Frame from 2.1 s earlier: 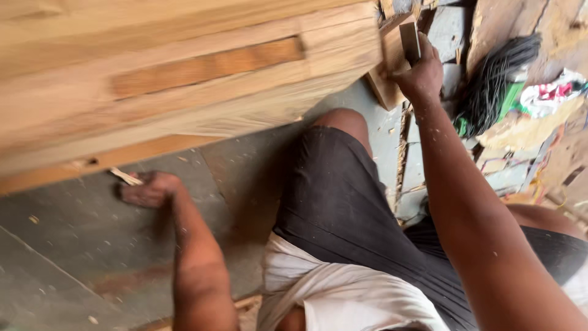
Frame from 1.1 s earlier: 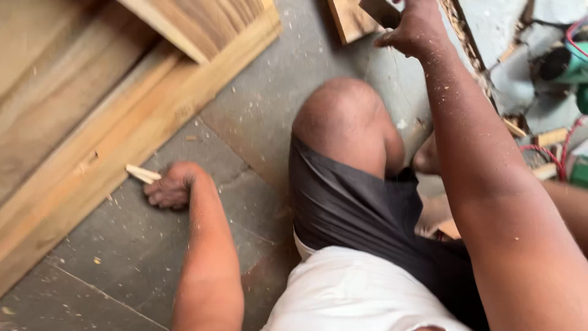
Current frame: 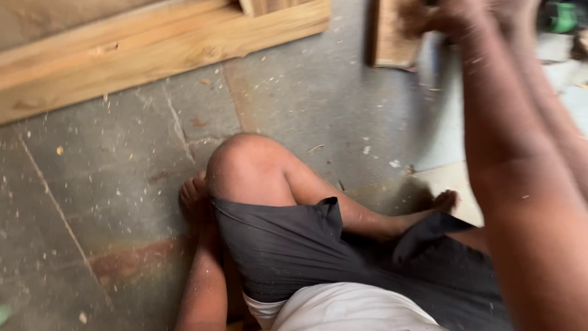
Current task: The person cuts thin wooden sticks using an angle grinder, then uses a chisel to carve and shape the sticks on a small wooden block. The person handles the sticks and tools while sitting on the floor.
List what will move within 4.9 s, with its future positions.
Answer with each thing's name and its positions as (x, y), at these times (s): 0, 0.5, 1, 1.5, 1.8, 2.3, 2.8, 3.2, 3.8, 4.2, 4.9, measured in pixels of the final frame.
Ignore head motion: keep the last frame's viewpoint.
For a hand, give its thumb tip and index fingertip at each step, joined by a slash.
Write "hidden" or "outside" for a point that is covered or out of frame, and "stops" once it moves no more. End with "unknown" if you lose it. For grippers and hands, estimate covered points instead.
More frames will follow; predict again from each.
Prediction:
chisel with wooden handle and blue band: hidden (401, 63) (416, 110) (429, 121) (458, 108) (422, 113) (394, 115) (386, 116) (377, 125) (371, 111) (392, 110)
small wooden block: (399, 33) (364, 67) (354, 98) (359, 91) (363, 92) (363, 92) (351, 87) (337, 95) (338, 89) (338, 68) (343, 67)
thin pale wooden stick: hidden (212, 172) (165, 165) (190, 61) (364, 39) (353, 59) (355, 58) (339, 61) (329, 50) (336, 42) (342, 45)
thin wooden stick: hidden hidden hidden hidden hidden (363, 95) (363, 95) (363, 95) (363, 95) (363, 95) (352, 68)
thin wooden stick: hidden hidden hidden hidden hidden (344, 53) (232, 52) (237, 108) stops
left hand: (205, 170)/(199, 173) (212, 177)/(203, 175) (176, 166)/(172, 162) (221, 83)/(217, 68) (361, 58)/(357, 59) (349, 64)/(348, 76) (238, 70)/(231, 64) (345, 84)/(328, 81) (339, 64)/(324, 62) (345, 52)/(331, 56) (338, 85)/(327, 74)
right hand: (390, 47)/outside (369, 88)/(411, 39) (384, 107)/(405, 94) (410, 101)/(419, 104) (440, 87)/(445, 86) (397, 106)/(412, 93) (371, 110)/(401, 98) (364, 115)/(382, 84) (346, 122)/(374, 112) (340, 105)/(371, 99) (370, 96)/(390, 96)

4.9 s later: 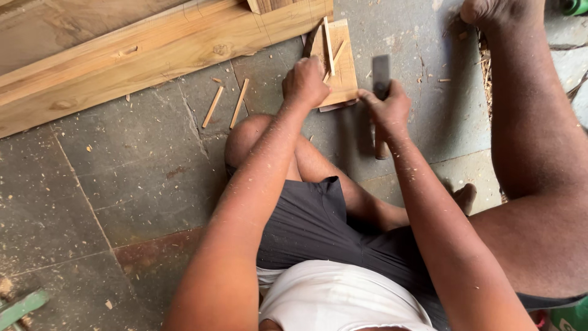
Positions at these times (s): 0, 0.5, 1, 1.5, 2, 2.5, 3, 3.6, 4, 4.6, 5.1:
chisel with wooden handle and blue band: (381, 106) (389, 98) (374, 94) (383, 91) (380, 88) (380, 81) (374, 101) (357, 117) (352, 115) (343, 89) (338, 67)
thin pale wooden stick: (329, 46) (329, 46) (332, 38) (336, 39) (332, 43) (327, 44) (332, 48) (331, 49) (326, 52) (330, 55) (333, 58)
thin wooden stick: (334, 62) (339, 78) (328, 71) stops
left hand: (329, 84)/(319, 73) (330, 81)/(328, 61) (332, 72)/(323, 54) (339, 75)/(337, 49) (342, 78)/(336, 54) (339, 79)/(335, 55) (331, 79)/(336, 51) (328, 78)/(331, 51) (324, 79)/(318, 46) (325, 70)/(294, 40) (333, 72)/(297, 41)
right hand: (360, 93)/(379, 93) (381, 91)/(387, 73) (364, 126)/(382, 90) (374, 122)/(392, 86) (373, 119)/(389, 85) (371, 113)/(388, 78) (371, 131)/(382, 97) (365, 147)/(363, 112) (360, 143)/(356, 113) (352, 121)/(347, 92) (346, 89)/(343, 58)

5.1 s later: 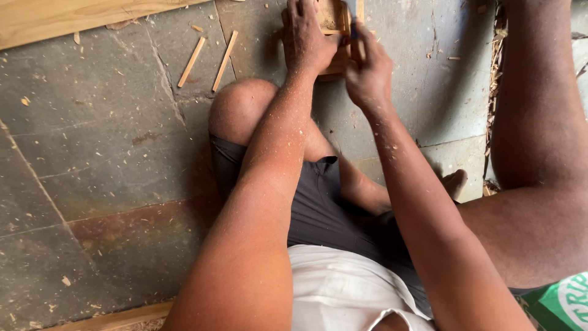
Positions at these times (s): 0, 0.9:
chisel with wooden handle and blue band: (354, 28) (359, 74)
left hand: (341, 34)/outside (335, 33)/(312, 11)
right hand: (358, 54)/(362, 16) (361, 107)/(366, 71)

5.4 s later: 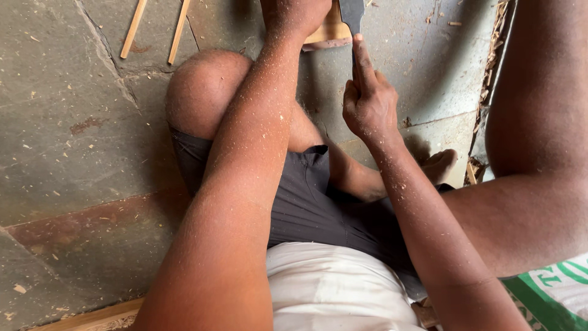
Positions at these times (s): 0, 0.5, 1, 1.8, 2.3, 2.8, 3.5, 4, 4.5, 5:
chisel with wooden handle and blue band: (356, 37) (359, 11) (358, 21) outside outside outside (385, 32) (359, 53) (360, 26) (356, 2)
right hand: (359, 83)/(363, 34) (354, 27)/outside (355, 55)/(362, 14) (370, 16)/outside (351, 12)/outside (400, 19)/outside (374, 60)/(392, 23) (352, 87)/(365, 49) (355, 59)/(366, 21) (350, 15)/outside

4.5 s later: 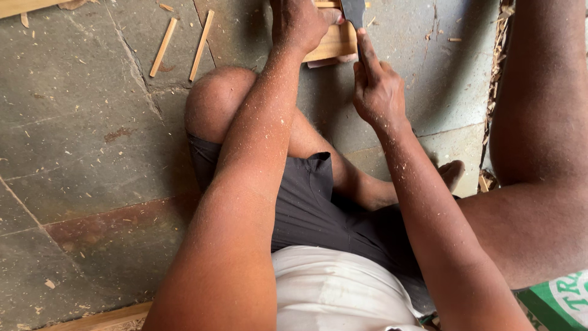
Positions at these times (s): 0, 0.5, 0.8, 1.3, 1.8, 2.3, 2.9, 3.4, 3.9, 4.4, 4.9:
chisel with wooden handle and blue band: (360, 35) (354, 14) (396, 16) (378, 25) (423, 3) outside outside outside (441, 21) (476, 66) (454, 73)
thin pale wooden stick: (337, 1) (337, 6) (335, 3) outside outside (351, 61) (329, 60) (321, 52) (162, 43) (183, 53) (205, 62)
thin wooden stick: (201, 45) (201, 45) (201, 45) (201, 45) (201, 45) (201, 45) (201, 45) (201, 45) (201, 45) (205, 7) outside
left hand: (341, 17)/outside (332, 17)/outside (336, 21)/outside (323, 17)/outside outside (251, 33)/(260, 17) (251, 32)/outside (248, 23)/outside (166, 21)/(167, 13) (220, 20)/(208, 18) outside
right hand: (359, 65)/(365, 29) (350, 26)/outside (387, 34)/outside (371, 44)/(386, 11) (408, 18)/outside (365, 40)/(393, 1) (318, 78)/(352, 38) (319, 71)/(354, 30) (382, 81)/(409, 62) (419, 111)/(440, 101) (423, 114)/(440, 91)

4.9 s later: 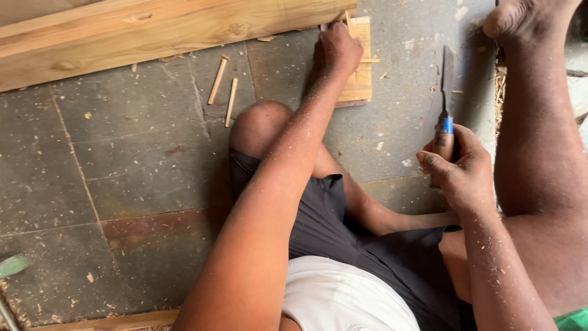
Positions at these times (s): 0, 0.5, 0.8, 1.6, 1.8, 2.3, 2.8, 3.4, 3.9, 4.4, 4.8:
chisel with wooden handle and blue band: (446, 120) (427, 110) (428, 112) (412, 115) (391, 112) (403, 102) (393, 110) (384, 110) (382, 106) (380, 103) (370, 85)
thin wooden stick: (351, 41) (351, 43) (349, 49) (353, 50) (360, 51) (358, 56) (353, 56) (356, 56) hidden hidden hidden
left hand: (360, 38)/(347, 30) (357, 73)/(350, 33) (357, 83)/(350, 34) (362, 78)/(351, 32) (361, 76)/(359, 29) (360, 80)/(355, 37) (357, 78)/(350, 36) (358, 77)/(353, 39) (358, 71)/(345, 47) (357, 73)/(340, 57) (357, 76)/(338, 62)
right hand: (421, 154)/(436, 134) (412, 142)/(426, 113) (415, 144)/(426, 117) (401, 142)/(423, 104) (384, 142)/(394, 104) (392, 133)/(408, 95) (388, 138)/(397, 100) (385, 140)/(388, 101) (388, 136)/(384, 101) (387, 134)/(382, 100) (379, 118)/(372, 82)

